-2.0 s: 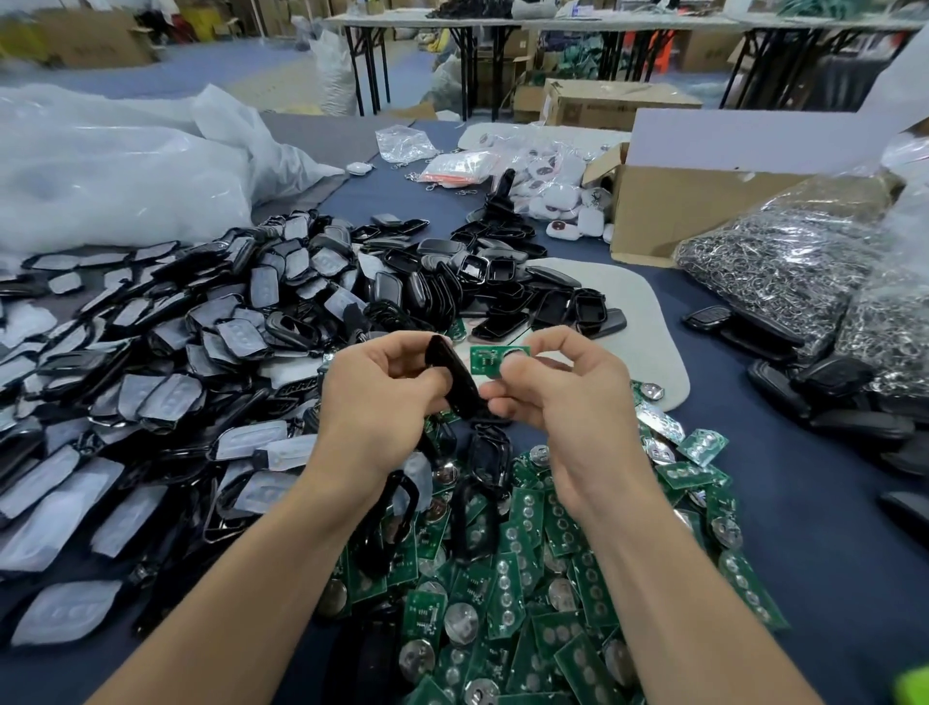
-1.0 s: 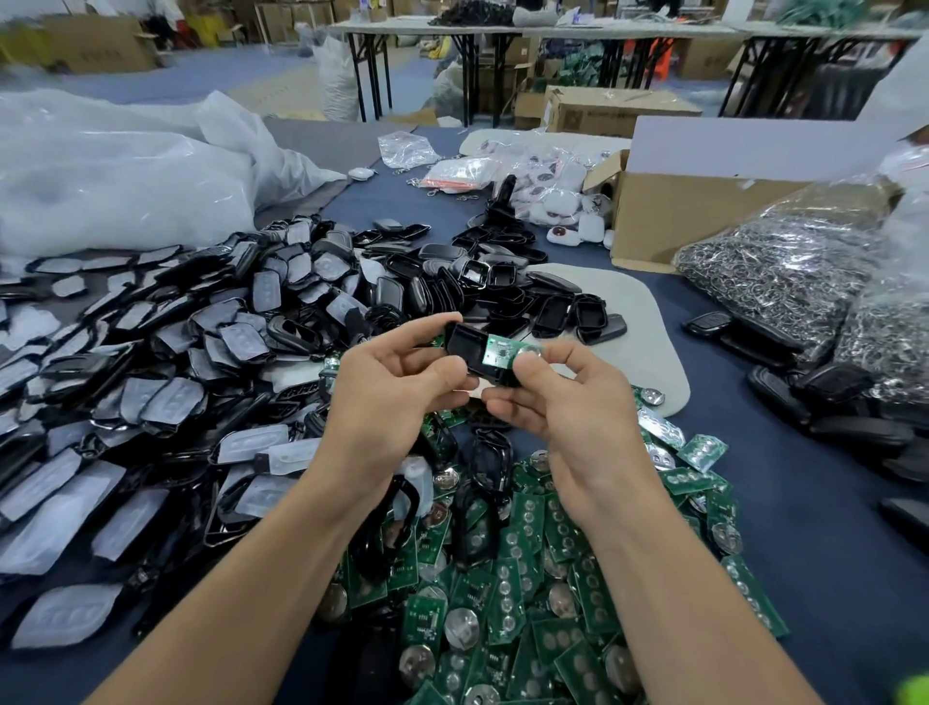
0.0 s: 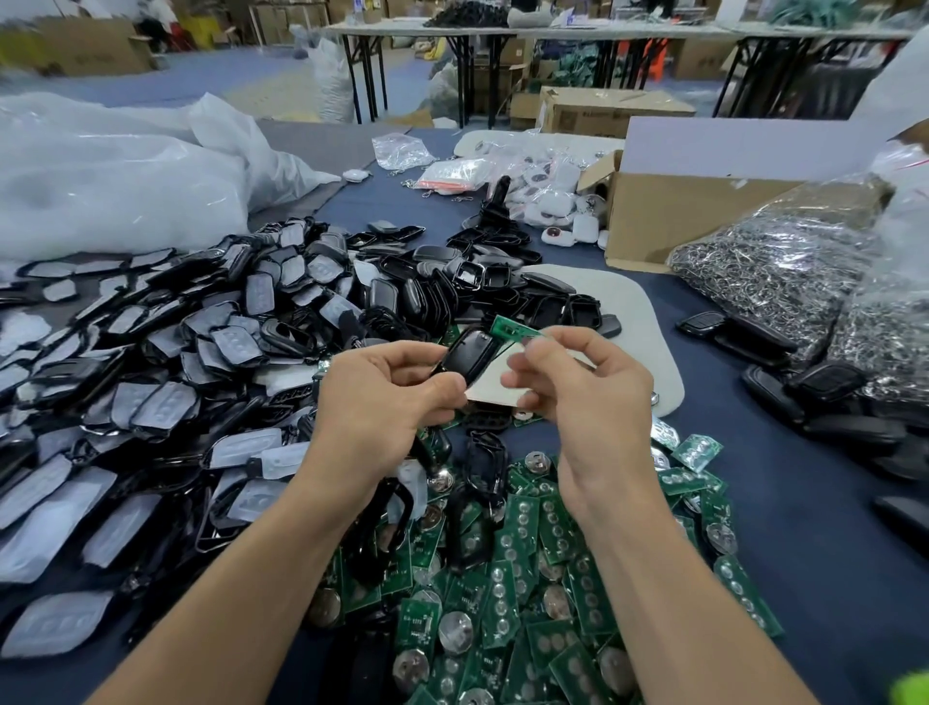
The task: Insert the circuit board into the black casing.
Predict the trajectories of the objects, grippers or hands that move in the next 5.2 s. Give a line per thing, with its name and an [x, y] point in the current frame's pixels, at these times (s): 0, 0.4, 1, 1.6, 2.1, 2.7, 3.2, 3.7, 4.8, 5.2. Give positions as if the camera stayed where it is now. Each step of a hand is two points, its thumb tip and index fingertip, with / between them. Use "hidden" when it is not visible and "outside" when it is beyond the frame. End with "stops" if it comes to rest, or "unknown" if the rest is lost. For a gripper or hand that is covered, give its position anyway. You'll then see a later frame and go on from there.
black key fob casing: [464, 358] [473, 376] [476, 365] [476, 375] [475, 377] [285, 302] [197, 332] [120, 371] [215, 401] [318, 430]
green circuit board: [515, 331] [494, 347] [483, 378] [485, 385] [477, 381] [283, 299] [197, 329] [119, 367] [214, 397] [320, 426]
black cover with grey button pad: hidden hidden hidden hidden hidden hidden hidden hidden [262, 420] [355, 452]
left hand: [462, 382]/[445, 355] [472, 393]/[461, 365] [472, 394]/[481, 376] [483, 399]/[490, 384] [474, 401]/[505, 366] [282, 317]/[287, 298] [194, 340]/[202, 335] [111, 375]/[119, 361] [206, 413]/[214, 389] [318, 449]/[328, 438]
right hand: [526, 344]/[531, 346] [513, 347]/[517, 333] [497, 363]/[499, 373] [496, 369]/[501, 371] [488, 374]/[476, 373] [416, 410]/[385, 390] [300, 467]/[290, 474] [268, 416]/[220, 400] [321, 394]/[261, 384] [408, 420]/[369, 383]

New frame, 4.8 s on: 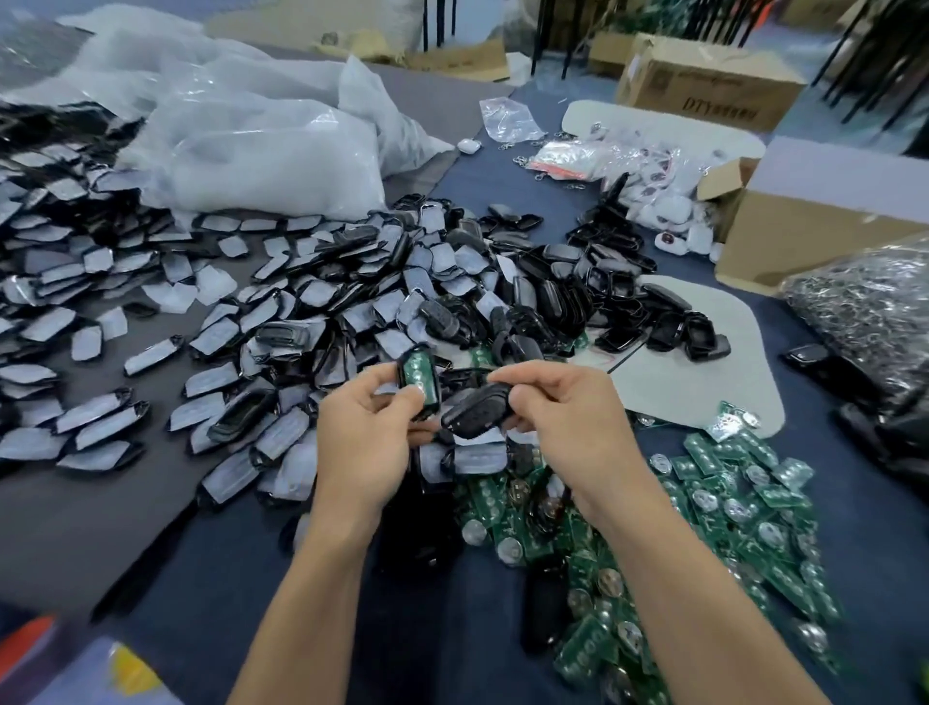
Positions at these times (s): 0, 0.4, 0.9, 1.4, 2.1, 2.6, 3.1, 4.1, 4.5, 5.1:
black key fob casing: [418, 381] [521, 424] [538, 447] [563, 449] [598, 459] [615, 465] [609, 486] [625, 478] [641, 479] [653, 458]
green circuit board: [418, 378] [522, 421] [540, 444] [565, 445] [600, 456] hidden hidden hidden hidden hidden
black cover with grey button pad: [478, 410] [552, 447] [592, 476] [621, 471] [617, 465] [625, 466] [616, 487] [625, 475] [641, 476] [662, 459]
left hand: [412, 390]/[418, 372] [512, 436]/[537, 435] [544, 464]/[555, 449] [564, 448]/[590, 452] [603, 463]/[608, 448] [615, 495]/[625, 440] [588, 524]/[614, 471] [625, 474]/[651, 460] [638, 481]/[664, 459] [631, 436]/[658, 464]
right hand: [518, 393]/[484, 384] [590, 426]/[574, 399] [597, 497]/[579, 475] [617, 505]/[605, 461] [599, 507]/[611, 469] [604, 505]/[625, 459] [608, 518]/[620, 466] [640, 489]/[641, 461] [646, 493]/[649, 466] [650, 511]/[620, 479]

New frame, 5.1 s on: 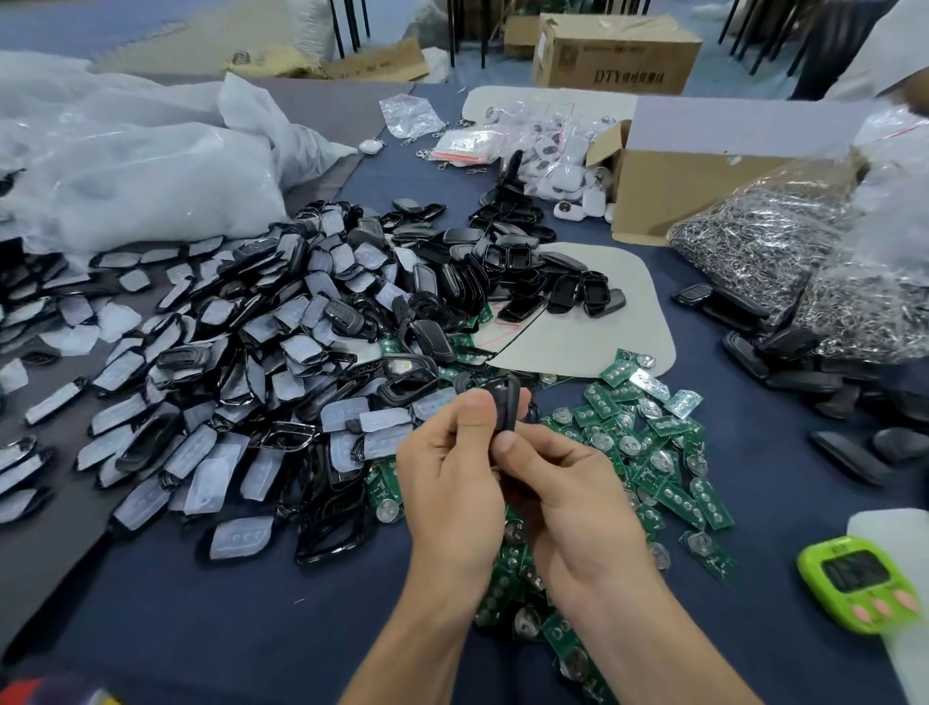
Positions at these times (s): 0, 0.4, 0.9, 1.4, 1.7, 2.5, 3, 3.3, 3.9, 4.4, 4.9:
black key fob casing: [502, 406] [502, 436] [491, 424] [499, 430] [508, 426] [527, 429] [543, 422] [555, 431] [548, 414] [551, 433] [549, 426]
black cover with grey button pad: [509, 406] [502, 435] [491, 419] [499, 426] [508, 422] [527, 426] [543, 420] [555, 429] [548, 414] [551, 432] [549, 423]
left hand: [477, 390]/[518, 411] [519, 432]/[531, 424] [515, 433]/[512, 411] [525, 425]/[516, 420] [525, 423]/[526, 406] [542, 431]/[531, 416] [541, 436]/[521, 373] [546, 440]/[512, 365] [536, 435]/[524, 374] [526, 443]/[534, 396] [539, 433]/[538, 400]
right hand: [492, 451]/[478, 431] [536, 436]/[516, 381] [520, 436]/[516, 406] [513, 435]/[519, 418] [521, 449]/[517, 415] [534, 449]/[524, 411] [534, 450]/[534, 413] [537, 457]/[539, 421] [540, 435]/[539, 409] [549, 440]/[550, 399] [538, 442]/[554, 404]

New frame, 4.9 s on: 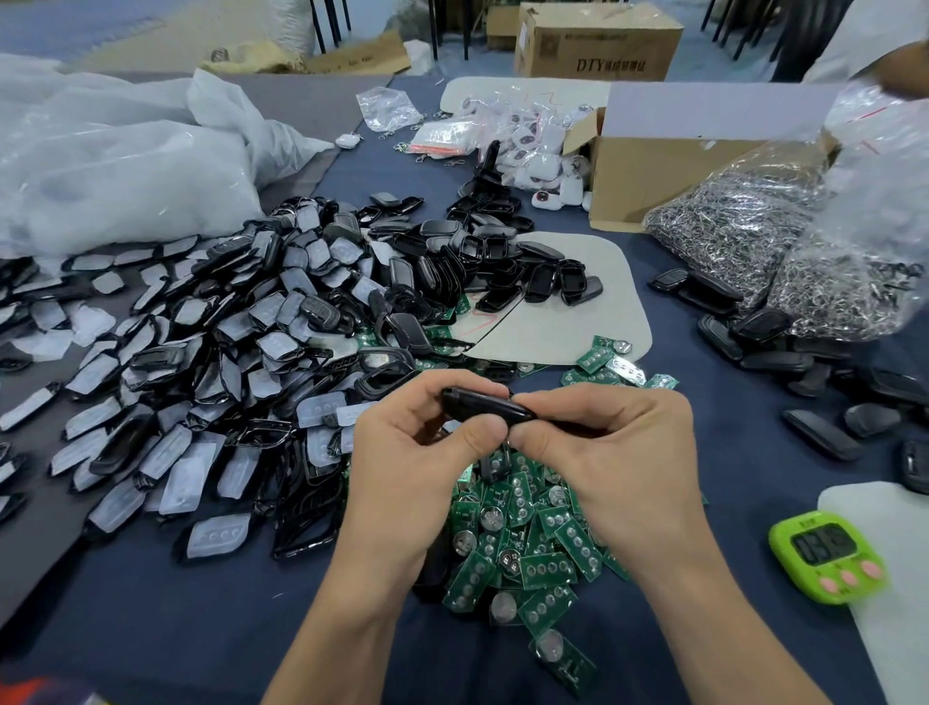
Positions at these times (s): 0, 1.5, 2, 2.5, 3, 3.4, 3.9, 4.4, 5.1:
black key fob casing: [488, 407] [509, 400] [517, 394] [534, 389] [750, 325] stops
black cover with grey button pad: [488, 404] [509, 399] [519, 394] [537, 389] [750, 325] stops
black plastic casing frame: [385, 359] [385, 359] [385, 359] [385, 359] [385, 359] [385, 359] [377, 366] [433, 357] [434, 375]
left hand: [503, 419]/[500, 386] [512, 412]/[488, 378] [521, 422]/[500, 351] [475, 407]/[480, 366] [411, 396]/[421, 360] [415, 407]/[397, 355] [381, 384]/[390, 364] [412, 374]/[414, 339] [357, 361]/[365, 344]
right hand: [504, 429]/[515, 390] [517, 425]/[509, 405] [503, 439]/[492, 387] [519, 433]/[508, 406] [556, 374]/[549, 346] [445, 387]/[438, 352] [496, 384]/[472, 371] [485, 400]/[470, 395] [547, 440]/[532, 401]

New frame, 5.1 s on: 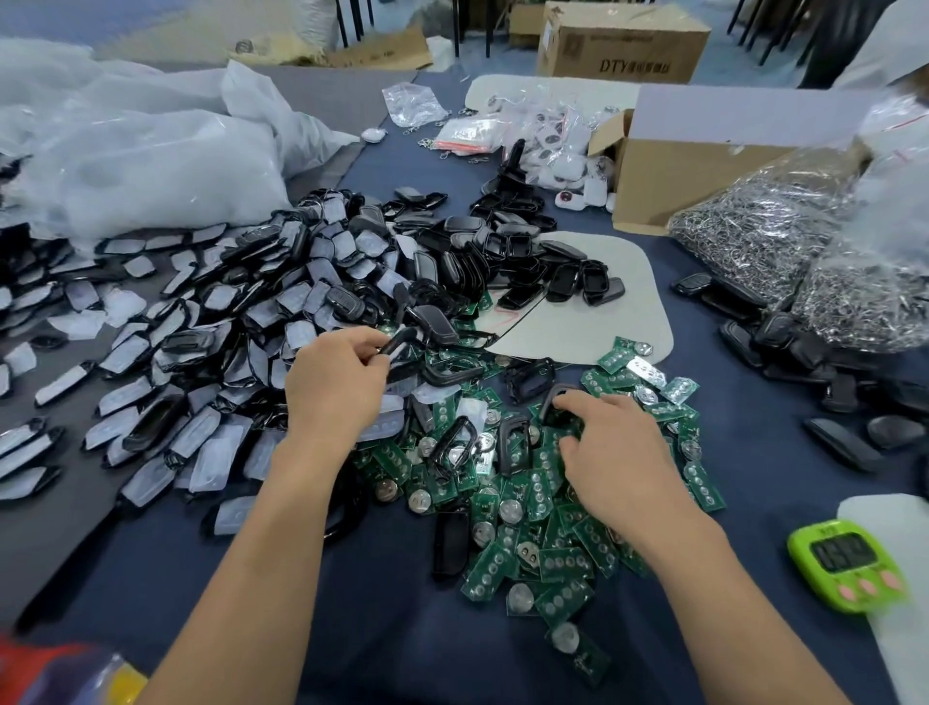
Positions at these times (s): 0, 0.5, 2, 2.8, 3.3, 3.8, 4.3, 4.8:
black key fob casing: [520, 295] [520, 295] [520, 295] [541, 304] [548, 334] [534, 334] [540, 343] [539, 331]
green circuit board: hidden hidden [563, 363] [593, 349] [593, 336] [584, 315] [556, 340] [558, 333]
left hand: [380, 352]/[388, 335] [371, 350]/[374, 325] [486, 303]/[495, 276] [537, 297]/[544, 303] [553, 352]/[565, 336] [543, 353]/[546, 302] [550, 365]/[556, 314] [554, 356]/[546, 312]
right hand: [566, 437]/[551, 398] [571, 420]/[564, 413] [566, 367]/[575, 348] [595, 347]/[584, 323] [585, 338]/[594, 330] [574, 333]/[588, 331] [567, 335]/[564, 315] [572, 323]/[581, 319]

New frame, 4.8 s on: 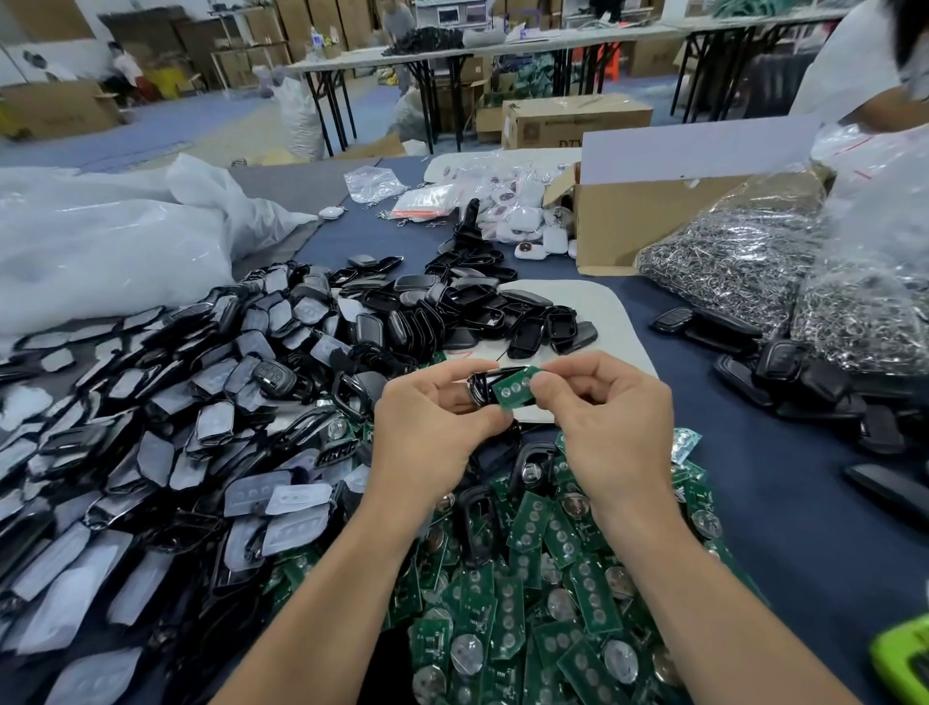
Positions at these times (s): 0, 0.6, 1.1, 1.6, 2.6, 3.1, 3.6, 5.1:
black key fob casing: [493, 387] [500, 381] [504, 387] [503, 395] hidden hidden [359, 367] [421, 389]
green circuit board: [515, 387] [513, 381] [514, 387] [503, 396] hidden hidden hidden [422, 373]
black cover with grey button pad: hidden hidden hidden hidden hidden [272, 367] [325, 321] [501, 367]
left hand: [515, 416]/[500, 363] [516, 404]/[496, 353] [518, 413]/[503, 364] [502, 401]/[502, 375] unknown
right hand: [532, 373]/[540, 367] [534, 376]/[537, 375] [537, 378]/[538, 379] [522, 382]/[545, 385] [267, 355]/[277, 359] [275, 362]/[269, 350] [353, 311]/[323, 308] [497, 409]/[466, 362]

